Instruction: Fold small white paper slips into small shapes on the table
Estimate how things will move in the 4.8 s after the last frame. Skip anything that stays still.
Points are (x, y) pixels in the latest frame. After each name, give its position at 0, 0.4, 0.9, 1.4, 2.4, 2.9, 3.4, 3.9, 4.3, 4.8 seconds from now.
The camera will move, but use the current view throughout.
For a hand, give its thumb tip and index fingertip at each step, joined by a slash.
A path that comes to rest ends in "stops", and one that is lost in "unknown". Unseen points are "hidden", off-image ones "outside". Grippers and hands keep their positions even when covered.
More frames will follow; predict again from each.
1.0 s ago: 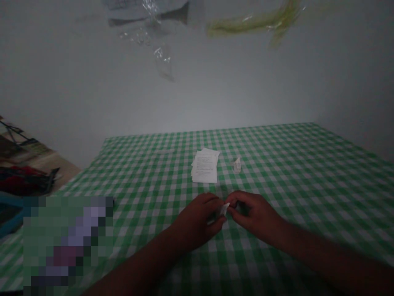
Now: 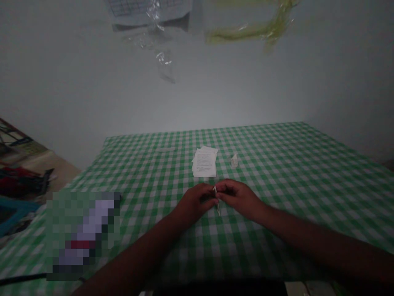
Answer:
small folded white paper slip: (216, 198) (218, 203) (218, 203) (219, 205) (218, 207) (217, 208) (216, 209) (217, 206) (220, 202) (219, 203)
left hand: (217, 202)/(219, 196) (216, 205)/(220, 198) (215, 206)/(219, 199) (210, 207)/(220, 198) (208, 210)/(219, 204) (207, 210)/(220, 208) (207, 210)/(221, 210) (214, 212)/(219, 208) (218, 206)/(220, 206) (223, 206)/(219, 207)
right hand: (217, 196)/(215, 192) (220, 199)/(215, 193) (223, 202)/(216, 195) (225, 201)/(220, 200) (226, 203)/(218, 206) (228, 206)/(219, 210) (228, 208)/(219, 212) (227, 212)/(219, 208) (221, 206)/(222, 204) (221, 205)/(223, 203)

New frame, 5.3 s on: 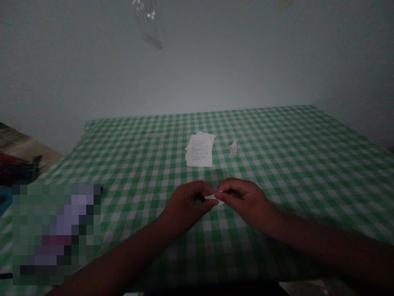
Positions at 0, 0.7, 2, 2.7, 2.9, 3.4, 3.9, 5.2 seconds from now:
left hand: (217, 202)/(212, 199) (217, 199)/(210, 197) (218, 199)/(216, 200) (210, 195)/(206, 202) (210, 196)/(209, 203) (199, 189)/(200, 193) (199, 189)/(199, 190) (207, 203)/(209, 195)
right hand: (218, 194)/(218, 199) (215, 194)/(217, 198) (215, 201)/(216, 202) (220, 189)/(214, 183) (221, 190)/(217, 189) (221, 190)/(210, 190) (214, 191)/(211, 192) (219, 190)/(215, 186)

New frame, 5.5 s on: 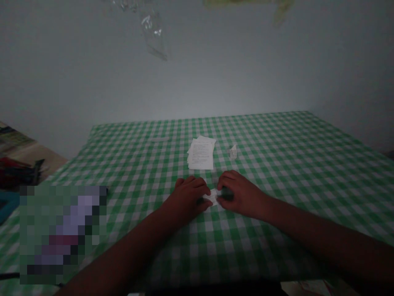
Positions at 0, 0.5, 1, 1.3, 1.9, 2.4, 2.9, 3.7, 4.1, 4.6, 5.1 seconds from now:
left hand: (210, 205)/(211, 197) (209, 204)/(213, 195) (208, 204)/(213, 191) (208, 204)/(211, 193) (210, 204)/(211, 195) (210, 206)/(213, 200) (210, 205)/(214, 204) (208, 205)/(214, 203) (207, 207)/(216, 202) (213, 205)/(217, 198) (214, 206)/(217, 204)
right hand: (220, 198)/(218, 193) (217, 187)/(221, 186) (220, 199)/(224, 194) (218, 192)/(224, 189) (220, 188)/(219, 186) (222, 196)/(222, 199) (223, 197)/(223, 200) (221, 196)/(220, 198) (229, 195)/(227, 197) (222, 201)/(221, 196) (223, 191)/(222, 191)

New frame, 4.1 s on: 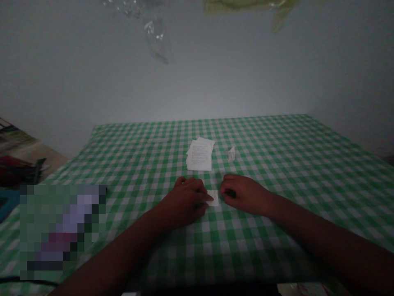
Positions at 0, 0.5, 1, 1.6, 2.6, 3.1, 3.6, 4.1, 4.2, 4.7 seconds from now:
left hand: (205, 207)/(214, 203) (211, 206)/(215, 199) (212, 207)/(215, 205) (201, 199)/(209, 196) (202, 196)/(209, 196) (202, 193)/(204, 194) (201, 193)/(200, 193) (203, 195)/(200, 200) (203, 195)/(201, 200) (198, 196)/(205, 189)
right hand: (226, 196)/(224, 198) (219, 202)/(218, 197) (221, 192)/(220, 192) (218, 203)/(218, 199) (214, 196)/(211, 195) (214, 193)/(214, 196) (214, 190)/(216, 194) (215, 192)/(217, 194) (215, 195)/(212, 193) (215, 208)/(204, 195)

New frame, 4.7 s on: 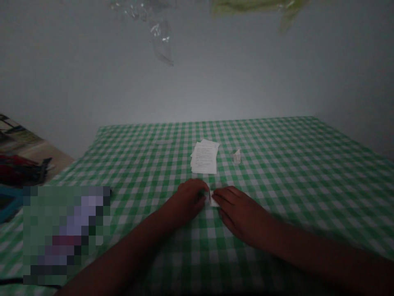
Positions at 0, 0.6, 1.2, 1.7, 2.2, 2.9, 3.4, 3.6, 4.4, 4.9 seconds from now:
small folded white paper slip: (213, 199) (210, 197) (211, 199) (219, 205) (220, 195) (221, 198) (222, 198) (222, 199) stops
left hand: (203, 199)/(210, 193) (203, 199)/(211, 189) (214, 210)/(214, 191) (212, 212)/(215, 190) (215, 201)/(214, 196) (218, 201)/(216, 197) (212, 201)/(210, 202) stops
right hand: (220, 212)/(209, 199) (213, 236)/(209, 197) (219, 209)/(208, 198) (222, 202)/(220, 202) (222, 197)/(224, 194) (225, 196)/(229, 198) (225, 196)/(228, 198) (225, 195)/(228, 199) (226, 195)/(232, 198) (226, 194)/(231, 192)

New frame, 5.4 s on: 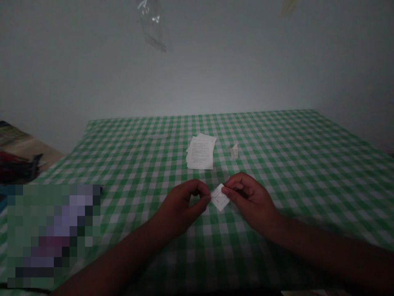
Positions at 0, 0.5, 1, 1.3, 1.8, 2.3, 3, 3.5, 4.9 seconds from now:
left hand: (209, 196)/(209, 198) (209, 198)/(209, 199) (208, 199)/(208, 199) (208, 202)/(208, 200) (215, 202)/(211, 203) (215, 203)/(213, 203) (210, 197)/(210, 197) (210, 200)/(209, 198) (209, 219)/(221, 206)
right hand: (223, 189)/(228, 189) (222, 192)/(226, 192) (222, 192)/(226, 191) (221, 193)/(226, 192) (219, 197)/(222, 196) (218, 197)/(220, 195) (220, 194)/(220, 193) (217, 188)/(217, 190) (218, 192)/(217, 188)

